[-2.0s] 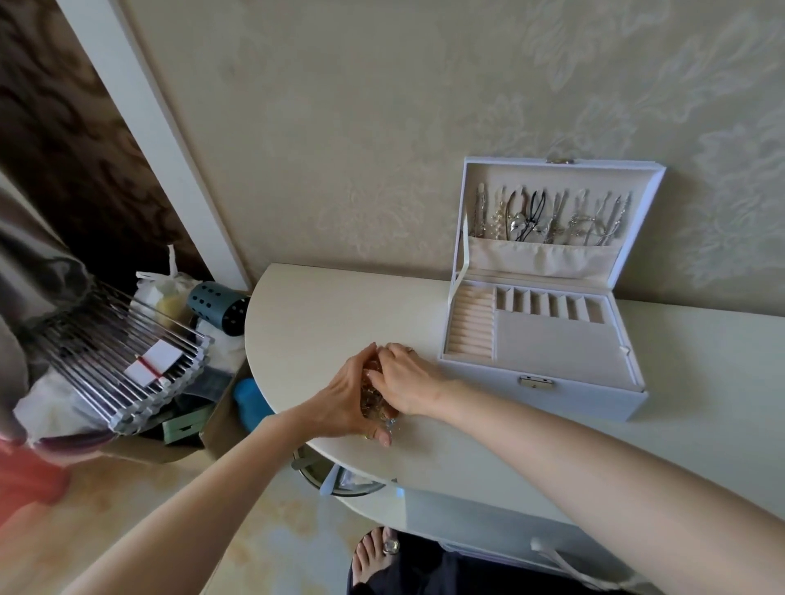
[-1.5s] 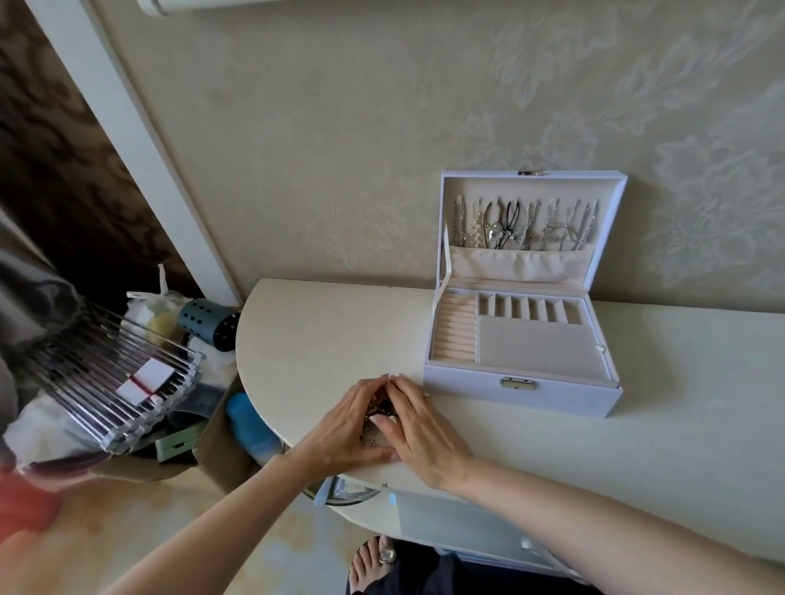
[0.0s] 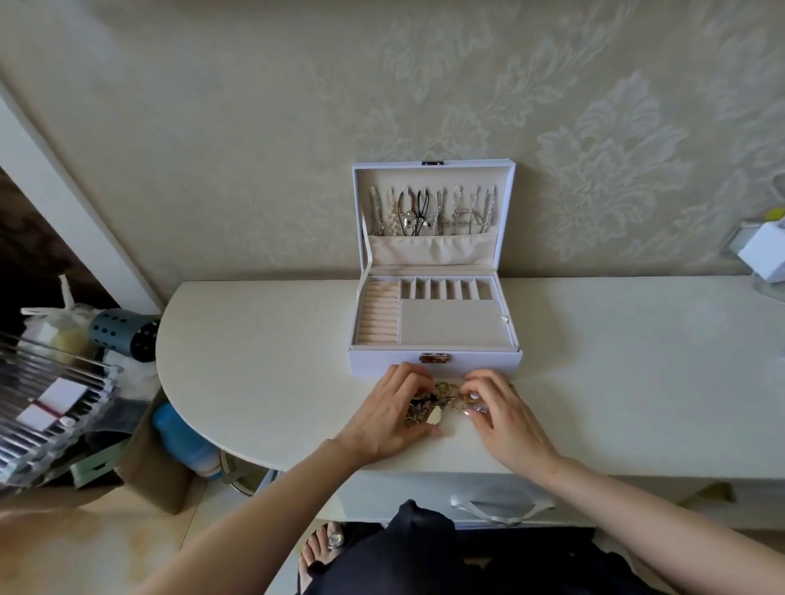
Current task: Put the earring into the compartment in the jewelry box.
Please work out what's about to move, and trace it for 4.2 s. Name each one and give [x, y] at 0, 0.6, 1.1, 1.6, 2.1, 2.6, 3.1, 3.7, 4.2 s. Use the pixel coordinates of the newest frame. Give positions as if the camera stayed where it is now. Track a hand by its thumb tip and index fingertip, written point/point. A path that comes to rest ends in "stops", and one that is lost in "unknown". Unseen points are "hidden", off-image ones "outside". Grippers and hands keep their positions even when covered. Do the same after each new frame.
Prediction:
pink oval earring: hidden hidden [396, 363] [427, 354] [454, 359] [456, 361] [470, 343] [481, 351] [483, 297]
pink oval earring: hidden hidden hidden hidden hidden hidden [417, 354] [411, 360] [441, 304]
left hand: [446, 426]/[429, 388] [426, 396]/[422, 391] [394, 363]/[399, 368] [420, 354]/[418, 358] [424, 369]/[410, 365] [412, 416]/[405, 397] [415, 352]/[410, 352] [405, 359]/[403, 366] [444, 304]/[435, 311]
right hand: [469, 412]/[462, 397] [473, 412]/[468, 397] [463, 388]/[457, 380] [431, 353]/[431, 352] [455, 355]/[457, 357] [459, 357]/[459, 360] [479, 339]/[477, 344] [489, 344]/[487, 349] [489, 299]/[489, 294]

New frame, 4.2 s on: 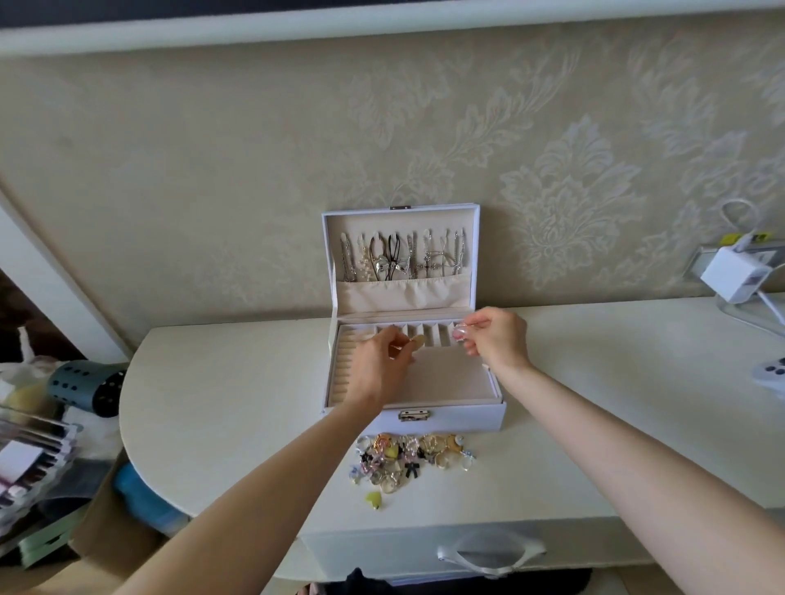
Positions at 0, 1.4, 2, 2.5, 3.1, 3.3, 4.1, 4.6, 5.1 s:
pink oval earring: [416, 342] [425, 338] [421, 328] [455, 318] [452, 331] stops
left hand: [419, 343]/[411, 351] [428, 338]/[425, 326] [426, 326]/[413, 325] [427, 331]/[439, 326] [424, 351]/[446, 341] [412, 354]/[422, 345] [409, 456]/[410, 452] [419, 451]/[419, 448] [440, 453]/[424, 449]
right hand: [464, 335]/[464, 330] [464, 340]/[458, 331] [451, 323]/[455, 321] [461, 322]/[458, 312] [454, 322]/[447, 321] [444, 321]/[440, 322] [457, 442]/[443, 443] [461, 440]/[445, 443] [452, 425]/[448, 423]

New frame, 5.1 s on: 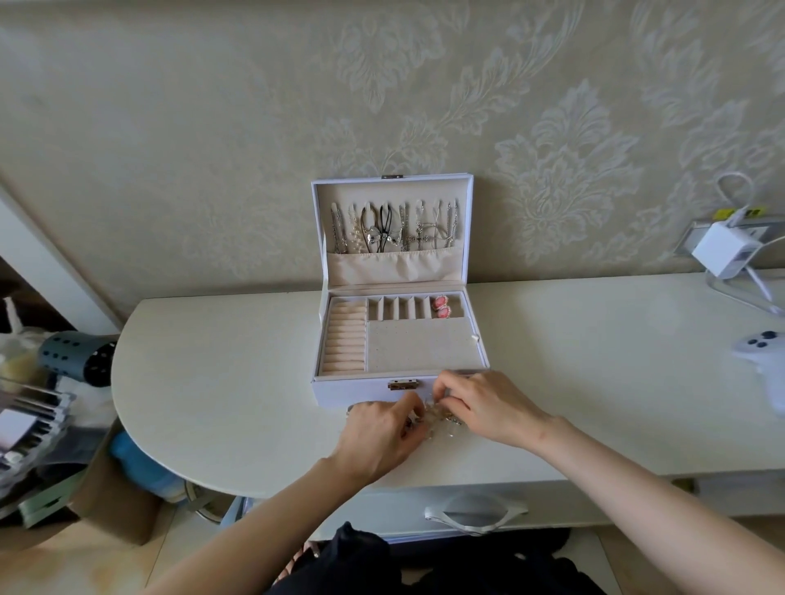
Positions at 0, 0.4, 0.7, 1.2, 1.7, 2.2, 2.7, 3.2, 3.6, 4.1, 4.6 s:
gold and pearl earring: hidden [457, 398] [457, 378] [439, 354] [433, 303] [430, 295] [433, 292] [426, 298] [425, 299] hidden hidden
gold and pearl earring: hidden hidden [427, 411] [428, 353] hidden hidden hidden hidden hidden [418, 299] [422, 298]
left hand: [428, 421]/[413, 418] [427, 404]/[424, 394] [436, 420]/[430, 415] [429, 356]/[422, 354] [420, 313]/[415, 316] [412, 302]/[408, 306] [418, 305]/[412, 308] [419, 306]/[413, 311] [415, 307]/[412, 309] [416, 301]/[412, 306] [410, 308]/[414, 301]
right hand: [440, 394]/[437, 393] [468, 396]/[469, 396] [475, 372]/[474, 378] [448, 356]/[447, 350] [434, 304]/[440, 307] [435, 294]/[427, 287] [435, 294]/[431, 287] [431, 291]/[423, 294] [439, 297]/[425, 293] [446, 290]/[424, 284] [422, 306]/[423, 295]

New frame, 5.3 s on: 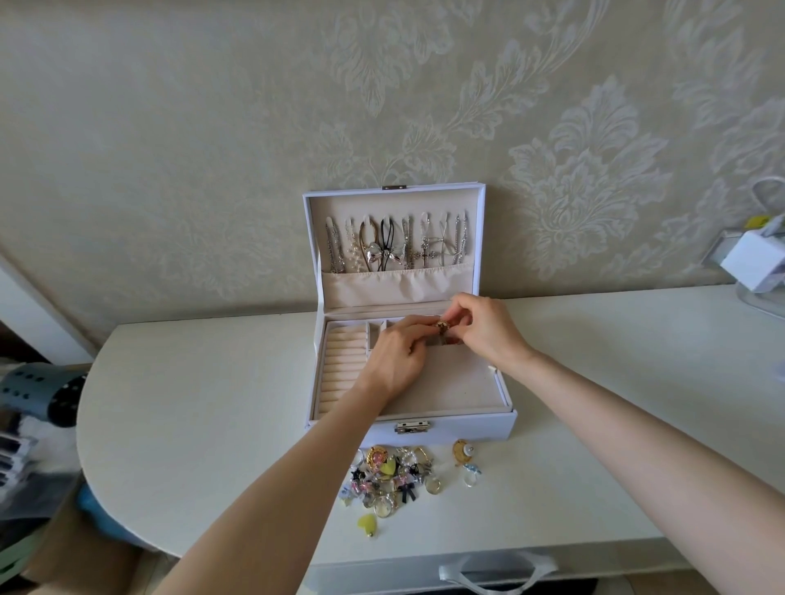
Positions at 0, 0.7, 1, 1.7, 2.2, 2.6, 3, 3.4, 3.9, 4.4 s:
small silver earring: hidden hidden hidden hidden hidden hidden [410, 454] [434, 437] [435, 441] [441, 439]
small black earring: hidden hidden hidden hidden hidden hidden [412, 463] [433, 448] [425, 446] [426, 449]
left hand: [416, 341]/[437, 332] [415, 338]/[428, 328] [417, 336]/[432, 332] [399, 348]/[405, 336] [344, 439]/[362, 439] [364, 475]/[374, 465] [347, 481]/[359, 468] [373, 470]/[378, 464] [426, 456]/[416, 438] [411, 450]/[414, 452]
right hand: [453, 334]/[445, 324] [454, 316]/[445, 315] [441, 317]/[440, 317] [435, 348]/[434, 343] [418, 448]/[409, 445] [420, 446]/[394, 438] [418, 457]/[409, 454] [441, 440]/[441, 439] [441, 442]/[441, 449] [453, 448]/[456, 449]

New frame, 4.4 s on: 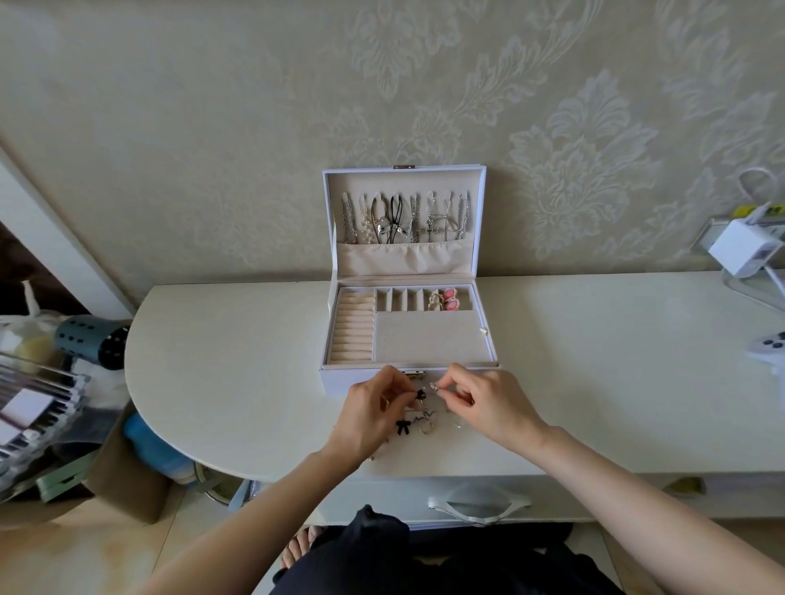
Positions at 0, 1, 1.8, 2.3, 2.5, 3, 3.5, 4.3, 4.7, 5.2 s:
small silver earring: [434, 386] [429, 381] [438, 383] [434, 383] [438, 375] [439, 385] [443, 373] [457, 361] [436, 371] [392, 349]
left hand: [409, 395]/[411, 395] [414, 386]/[413, 378] [416, 390]/[414, 387] [409, 367]/[409, 373] [421, 373]/[419, 380] [420, 370]/[419, 376] [419, 368]/[422, 376] [423, 393]/[421, 393] [426, 388]/[424, 372] [385, 351]/[393, 345]
right hand: [444, 394]/[446, 394] [440, 389]/[439, 384] [446, 385]/[442, 382] [438, 390]/[438, 383] [441, 380]/[438, 374] [441, 393]/[444, 387] [445, 376]/[443, 369] [461, 356]/[451, 356] [438, 368]/[438, 367] [406, 370]/[403, 355]

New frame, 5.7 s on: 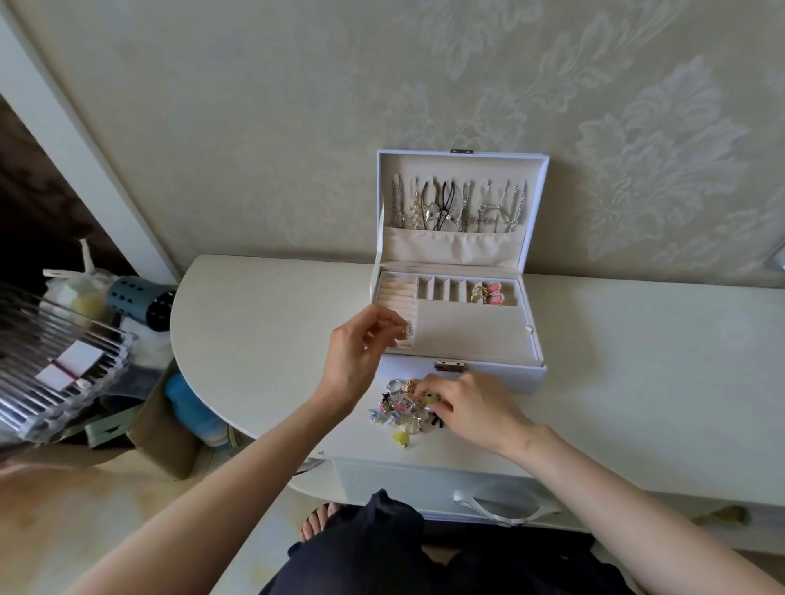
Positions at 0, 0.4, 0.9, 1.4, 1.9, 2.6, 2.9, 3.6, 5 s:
small silver earring: [405, 328] [405, 325] [411, 329] [422, 336] [427, 337] [416, 342] [394, 378] [395, 386] [408, 299]
small silver earring: hidden hidden hidden hidden hidden hidden hidden [430, 387] [425, 304]
left hand: [396, 330]/[402, 329] [399, 330]/[401, 326] [406, 332]/[409, 330] [417, 340]/[424, 336] [421, 341]/[430, 335] [412, 346]/[415, 342] [387, 381]/[395, 374] [403, 384]/[395, 381] [406, 306]/[400, 305]
right hand: [424, 393]/[408, 383] [425, 394]/[407, 394] [445, 374]/[424, 374] [472, 389]/[452, 399] [444, 404]/[423, 401] [431, 415]/[424, 409] [435, 399]/[427, 404] [445, 386]/[432, 383] [431, 306]/[425, 301]

